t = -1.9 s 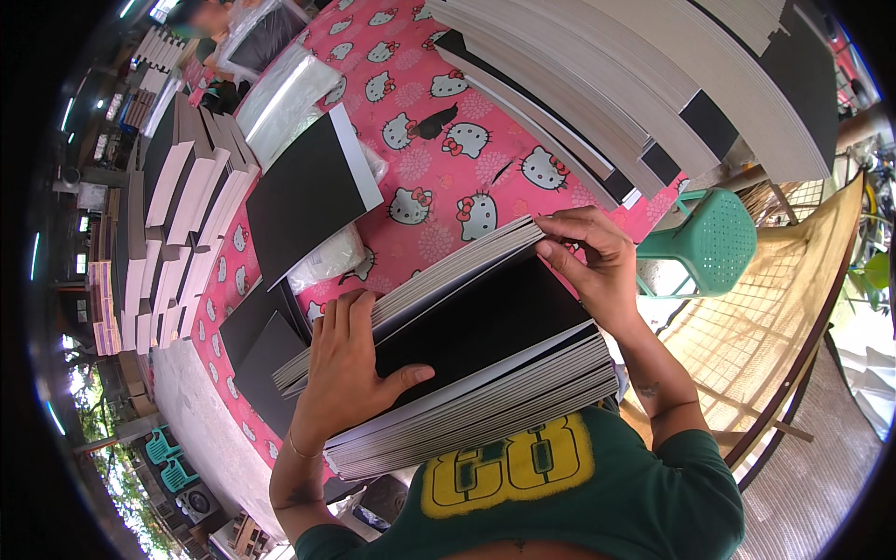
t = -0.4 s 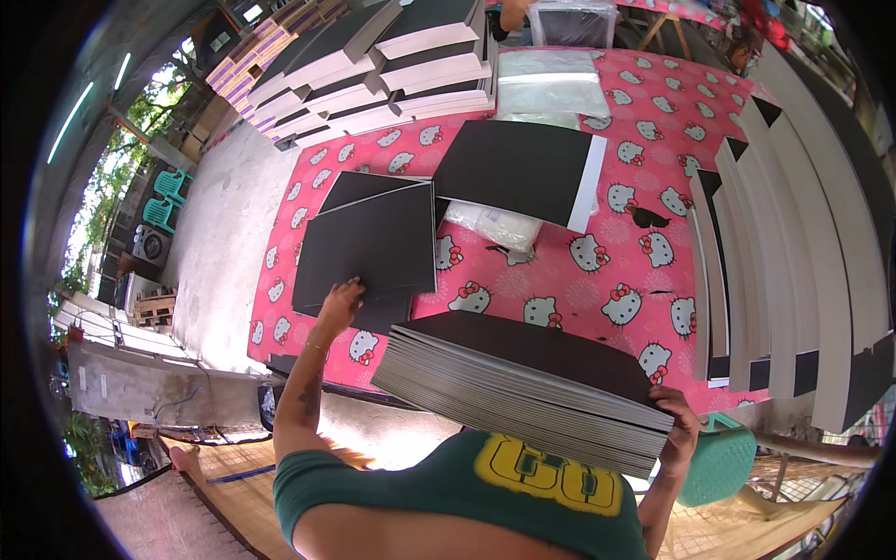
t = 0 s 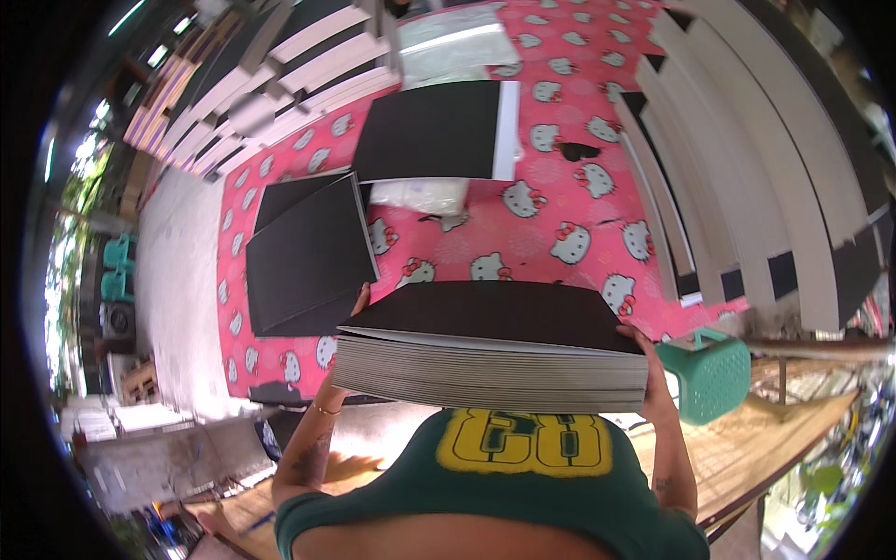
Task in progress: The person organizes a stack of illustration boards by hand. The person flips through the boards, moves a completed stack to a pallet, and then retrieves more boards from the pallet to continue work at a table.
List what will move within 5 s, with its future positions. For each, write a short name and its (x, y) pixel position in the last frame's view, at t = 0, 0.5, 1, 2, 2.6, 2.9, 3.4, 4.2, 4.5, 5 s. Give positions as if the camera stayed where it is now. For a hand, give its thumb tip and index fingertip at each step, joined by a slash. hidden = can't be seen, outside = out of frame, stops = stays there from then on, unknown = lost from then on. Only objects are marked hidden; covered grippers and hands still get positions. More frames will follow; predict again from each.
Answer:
thick stack of black illustration boards: (490, 347) (496, 294) (508, 255) hidden (866, 125) (848, 100) hidden hidden hidden hidden
smaller stack of black illustration boards: (308, 255) (308, 255) (308, 255) (308, 255) (308, 255) (308, 255) (308, 255) (296, 251) (306, 245) (274, 289)
left hand: (395, 344)/(368, 295) (393, 315)/(389, 304) (421, 306)/(405, 268) unknown
right hand: (609, 394)/(635, 326) (595, 322)/(629, 271) (597, 309)/(629, 276) unknown

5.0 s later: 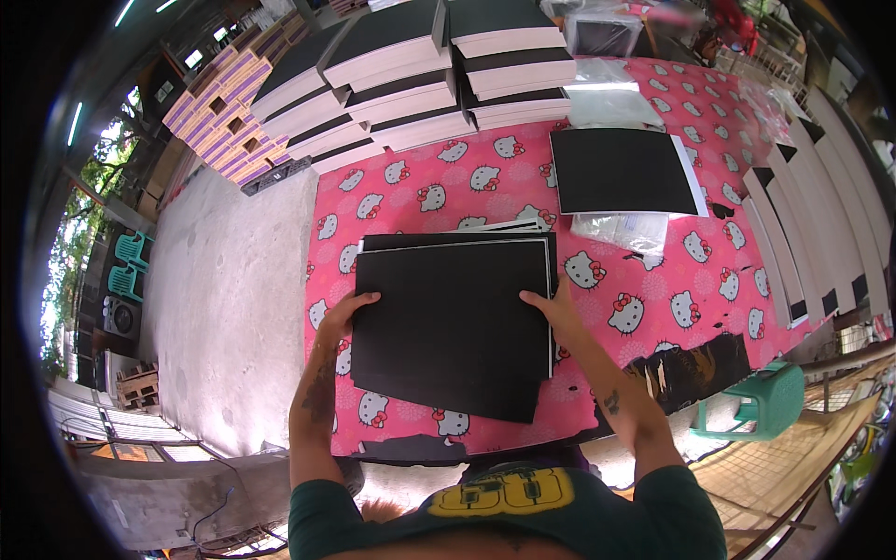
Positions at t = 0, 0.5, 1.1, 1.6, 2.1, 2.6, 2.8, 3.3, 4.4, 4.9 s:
smaller stack of black illustration boards: (451, 322) (436, 378) (467, 401) (488, 406) (505, 391) (510, 404) (513, 408) (517, 404) stops
left hand: (380, 294)/(382, 295) (348, 392)/(330, 345) (360, 394)/(339, 346) (356, 434)/(277, 336) (480, 416)/(463, 343) (483, 416)/(462, 343) (482, 415)/(463, 344) (483, 413)/(464, 341) stops
right hand: (522, 293)/(544, 275) (567, 394)/(611, 304) (581, 391)/(607, 333) (565, 398)/(595, 348) (583, 417)/(618, 394) (587, 414)/(597, 404) (598, 421)/(622, 398) (600, 410)/(619, 407) (602, 408)/(629, 387) (601, 408)/(620, 385)

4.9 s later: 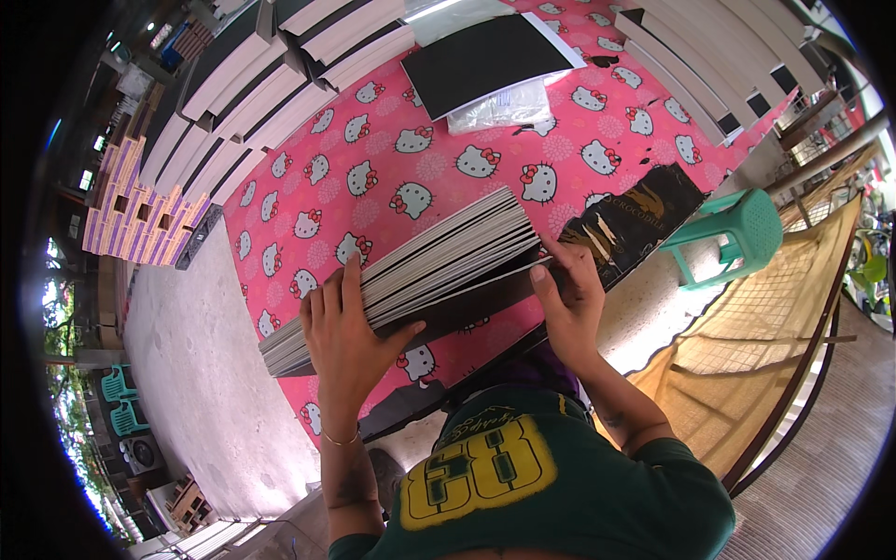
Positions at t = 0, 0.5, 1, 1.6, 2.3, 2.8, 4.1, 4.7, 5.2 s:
right hand: (534, 272)/(542, 240) (537, 273)/(546, 249) (538, 265)/(546, 244) (536, 269)/(536, 223) (536, 269)/(542, 244) (541, 266)/(540, 237) (540, 267)/(541, 232) (538, 264)/(536, 220) (538, 263)/(532, 228)

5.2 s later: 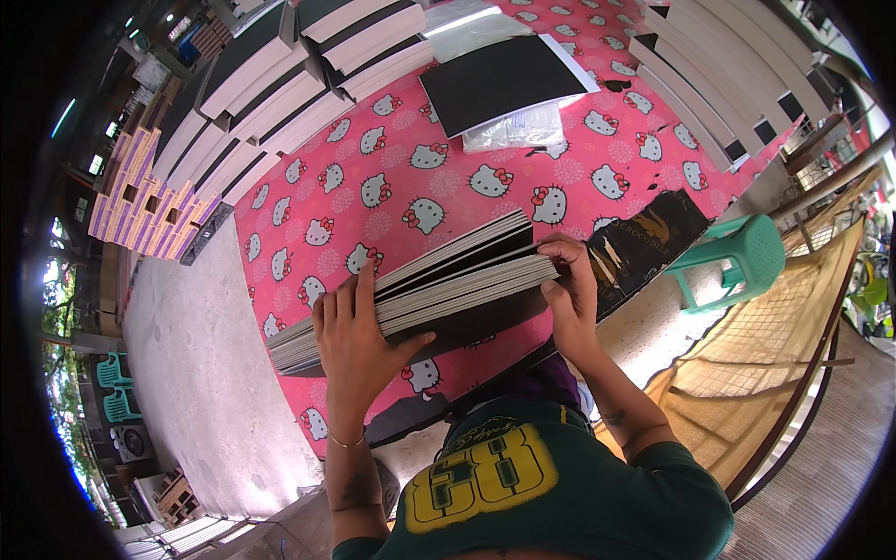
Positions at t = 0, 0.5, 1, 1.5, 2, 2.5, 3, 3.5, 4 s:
smaller stack of black illustration boards: (423, 293) (423, 292) (423, 292) (421, 294) (421, 295) (419, 296) (424, 309) (473, 158) (500, 235)
right hand: (547, 284)/(543, 250) (548, 286)/(541, 226) (547, 286)/(545, 245) (547, 284)/(541, 237) (549, 281)/(546, 232) (548, 278)/(540, 232) (520, 290)/(523, 242) (610, 216)/(593, 184) (555, 217)/(559, 219)

